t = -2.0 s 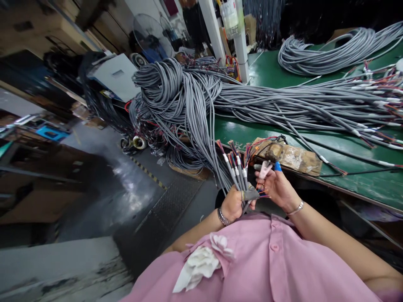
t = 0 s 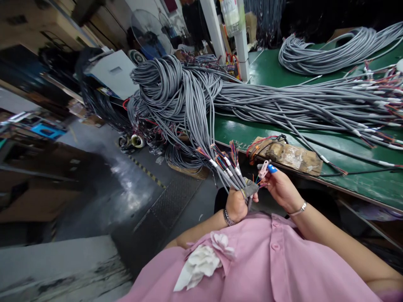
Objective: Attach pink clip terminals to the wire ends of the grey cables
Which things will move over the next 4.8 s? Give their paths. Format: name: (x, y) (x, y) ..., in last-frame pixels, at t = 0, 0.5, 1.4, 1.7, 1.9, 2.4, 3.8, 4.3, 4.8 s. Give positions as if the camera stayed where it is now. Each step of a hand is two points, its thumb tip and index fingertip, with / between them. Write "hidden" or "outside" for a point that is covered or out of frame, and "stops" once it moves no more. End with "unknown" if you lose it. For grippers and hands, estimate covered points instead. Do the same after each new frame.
right hand: (270, 167)/(264, 172) (273, 163)/(263, 168) (271, 166)/(264, 172) (272, 165)/(263, 169) (271, 165)/(264, 168) (266, 177)/(261, 185) (256, 188)/(259, 189) stops

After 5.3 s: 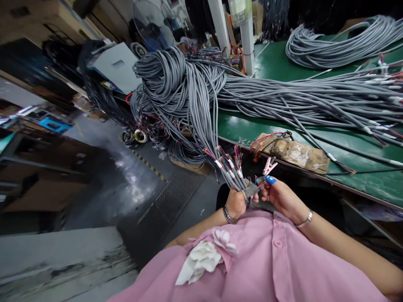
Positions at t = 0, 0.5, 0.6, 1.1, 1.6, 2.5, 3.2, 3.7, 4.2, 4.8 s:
bunch of grey cables with white sleeves: (234, 180) (237, 180) (236, 180) (239, 180) (238, 181) (233, 178) (233, 178) (232, 177) (238, 174) (245, 169)
right hand: (266, 177)/(263, 185) (260, 184)/(262, 187) (262, 184)/(264, 188) (261, 183)/(263, 186) (259, 183)/(259, 187) (262, 186)/(263, 189) (263, 186)/(262, 187) (263, 190)/(265, 193) (276, 164)/(268, 172) (277, 159)/(267, 166)

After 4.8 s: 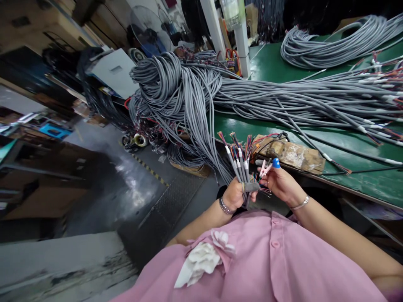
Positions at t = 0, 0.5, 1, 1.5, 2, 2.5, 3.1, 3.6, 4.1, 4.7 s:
bunch of grey cables with white sleeves: (242, 172) (243, 172) (235, 178) (239, 174) (239, 175) (232, 179) (236, 176) (237, 182) (239, 182) (234, 181)
left hand: (257, 186)/(256, 189) (259, 186)/(257, 190) (256, 187)/(255, 194) (259, 183)/(258, 192) (259, 184)/(258, 192) (253, 183)/(253, 190) (258, 182)/(257, 189) (259, 190)/(258, 198) stops
right hand: (273, 161)/(263, 168) (275, 159)/(263, 166) (271, 165)/(264, 169) (271, 162)/(264, 168) (275, 160)/(264, 169) (269, 165)/(264, 169) (272, 161)/(264, 166) (263, 184)/(264, 187) (263, 187)/(263, 189) (257, 186)/(260, 189)

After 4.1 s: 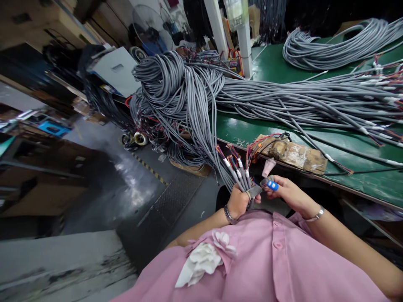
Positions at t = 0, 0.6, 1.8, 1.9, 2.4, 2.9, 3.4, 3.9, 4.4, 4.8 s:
bunch of grey cables with white sleeves: (241, 180) (236, 180) (246, 173) (246, 173) (238, 178) (239, 179) (238, 175) (243, 172) (239, 176) (247, 182)
right hand: (265, 185)/(264, 188) (259, 185)/(261, 188) (277, 160)/(262, 168) (278, 160)/(263, 169) (274, 168)/(265, 176) (264, 183)/(267, 185) (274, 162)/(264, 170) (272, 162)/(268, 168) (279, 161)/(269, 168) (262, 186)/(263, 188)

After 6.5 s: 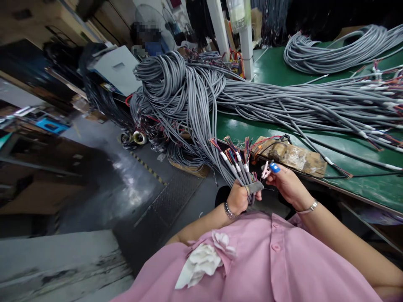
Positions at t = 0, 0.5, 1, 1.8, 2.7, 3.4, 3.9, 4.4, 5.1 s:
bunch of grey cables with white sleeves: (241, 174) (244, 174) (236, 180) (237, 176) (242, 185) (238, 182) (239, 182) (239, 177) (237, 181)
left hand: (260, 184)/(260, 190) (263, 185)/(261, 191) (259, 188)/(259, 196) (259, 185)/(259, 192) (263, 195)/(261, 202) (257, 189)/(258, 198) (258, 190)/(258, 199) (261, 184)/(261, 192) (258, 187)/(259, 191)
right hand: (273, 166)/(269, 173) (276, 161)/(264, 168) (278, 163)/(266, 172) (276, 164)/(266, 171) (261, 188)/(262, 191) (264, 186)/(266, 188) (261, 185)/(263, 188) (276, 164)/(266, 169) (282, 168)/(273, 176)

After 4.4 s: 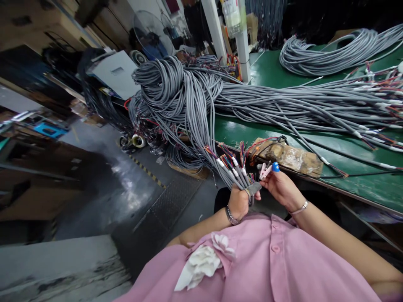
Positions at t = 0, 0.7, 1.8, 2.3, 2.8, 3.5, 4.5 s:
bunch of grey cables with white sleeves: (237, 178) (235, 182) (257, 190) (232, 186) (248, 178) (237, 182) (233, 185)
left hand: (259, 185)/(259, 193) (256, 188)/(258, 191) (268, 214)/(268, 197) (242, 191)/(253, 193) (251, 189)/(259, 195) (255, 190)/(258, 187) (253, 190)/(253, 192)
right hand: (274, 165)/(264, 170) (280, 169)/(271, 177) (267, 195)/(270, 192) unknown

